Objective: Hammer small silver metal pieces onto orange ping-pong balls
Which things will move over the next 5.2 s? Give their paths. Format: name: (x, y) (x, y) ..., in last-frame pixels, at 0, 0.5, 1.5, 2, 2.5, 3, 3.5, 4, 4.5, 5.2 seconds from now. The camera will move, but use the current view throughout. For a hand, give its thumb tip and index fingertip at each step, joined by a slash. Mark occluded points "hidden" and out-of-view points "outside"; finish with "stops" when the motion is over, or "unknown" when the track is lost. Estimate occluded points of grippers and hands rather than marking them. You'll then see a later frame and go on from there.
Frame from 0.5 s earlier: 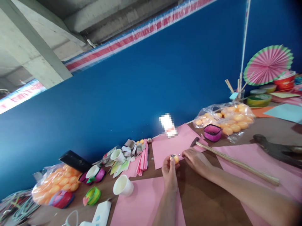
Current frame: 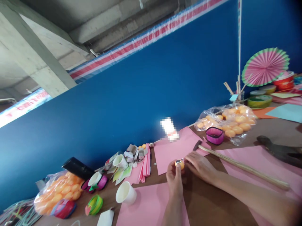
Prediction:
left hand: (177, 164)/(177, 160) (180, 163)/(181, 161) (182, 165)/(173, 156) (182, 166)/(175, 157) (183, 167)/(175, 156) (183, 166)/(176, 157) (184, 166)/(177, 157) (184, 166)/(176, 157) (184, 166)/(178, 157) (178, 163)/(175, 156)
right hand: (187, 161)/(187, 164) (186, 161)/(186, 165) (188, 158)/(186, 159) (186, 161)/(185, 162) (185, 162)/(185, 165) (184, 162)/(186, 167) (185, 163)/(186, 166) (185, 163)/(186, 165) (185, 162)/(186, 163) (183, 159)/(181, 157)

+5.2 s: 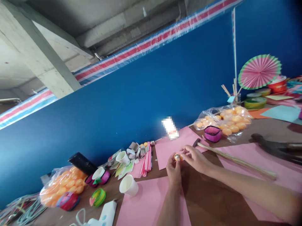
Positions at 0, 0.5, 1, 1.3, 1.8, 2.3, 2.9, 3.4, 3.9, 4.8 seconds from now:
small hammer with light wooden handle: (233, 159) (223, 160) (212, 160) (209, 166) (208, 169) (208, 171) (208, 170) (208, 169) (209, 170) (208, 172)

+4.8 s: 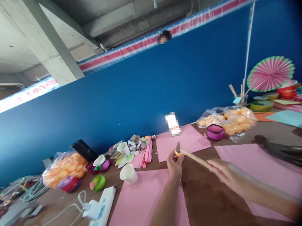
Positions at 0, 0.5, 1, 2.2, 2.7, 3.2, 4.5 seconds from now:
orange ping-pong ball with silver studs: (179, 153) (178, 151) (179, 152) (176, 152) (174, 151) (170, 151) (176, 151)
small hammer with light wooden handle: (209, 166) (211, 166) (212, 163) (215, 158) (227, 156) (239, 154) (239, 154)
left hand: (183, 154)/(180, 149) (181, 153)/(180, 151) (183, 155)/(178, 148) (179, 152)/(177, 149) (174, 151)/(175, 149) (170, 151)/(171, 150) (176, 151)/(172, 147)
right hand: (213, 166)/(209, 168) (213, 165)/(211, 169) (214, 163)/(213, 169) (217, 158)/(213, 158) unknown

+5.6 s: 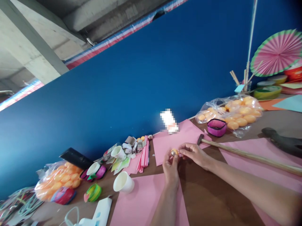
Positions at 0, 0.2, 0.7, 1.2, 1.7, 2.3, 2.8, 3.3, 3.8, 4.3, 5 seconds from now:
right hand: (180, 150)/(179, 151) (180, 152)/(180, 153) (179, 153)/(180, 156) (179, 153)/(180, 157) (179, 154)/(180, 158) (179, 154)/(182, 158) (180, 154)/(183, 158) (179, 154)/(181, 158) (180, 155)/(181, 154) (179, 154)/(181, 152) (179, 151)/(178, 151)

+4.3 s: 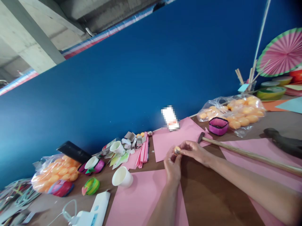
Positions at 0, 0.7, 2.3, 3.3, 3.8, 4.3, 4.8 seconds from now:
small hammer with light wooden handle: (249, 155) (249, 155) (217, 162) (213, 164) (214, 161) (214, 165) (215, 161)
left hand: (181, 154)/(175, 145) (175, 150)/(172, 144) (180, 153)/(174, 145) (181, 154)/(175, 145) stops
right hand: (180, 151)/(182, 149) (180, 148)/(179, 148) (222, 165)/(222, 171) (216, 164)/(219, 170) (216, 163)/(219, 171) (217, 166)/(217, 170) (216, 163)/(219, 171)

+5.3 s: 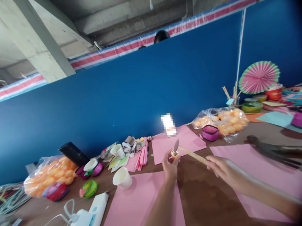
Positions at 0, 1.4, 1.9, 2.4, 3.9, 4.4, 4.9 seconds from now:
small hammer with light wooden handle: (207, 163) (217, 153) (222, 155) (222, 156) (227, 158) stops
left hand: (179, 155)/(173, 148) (173, 152)/(171, 148) (175, 153)/(169, 147) (177, 154)/(172, 148) (175, 153)/(175, 148) (178, 154)/(178, 150) (179, 154)/(177, 149)
right hand: (209, 162)/(211, 169) (217, 155)/(211, 150) (218, 155)/(214, 154) (218, 156)/(212, 150) (180, 157)/(176, 150) stops

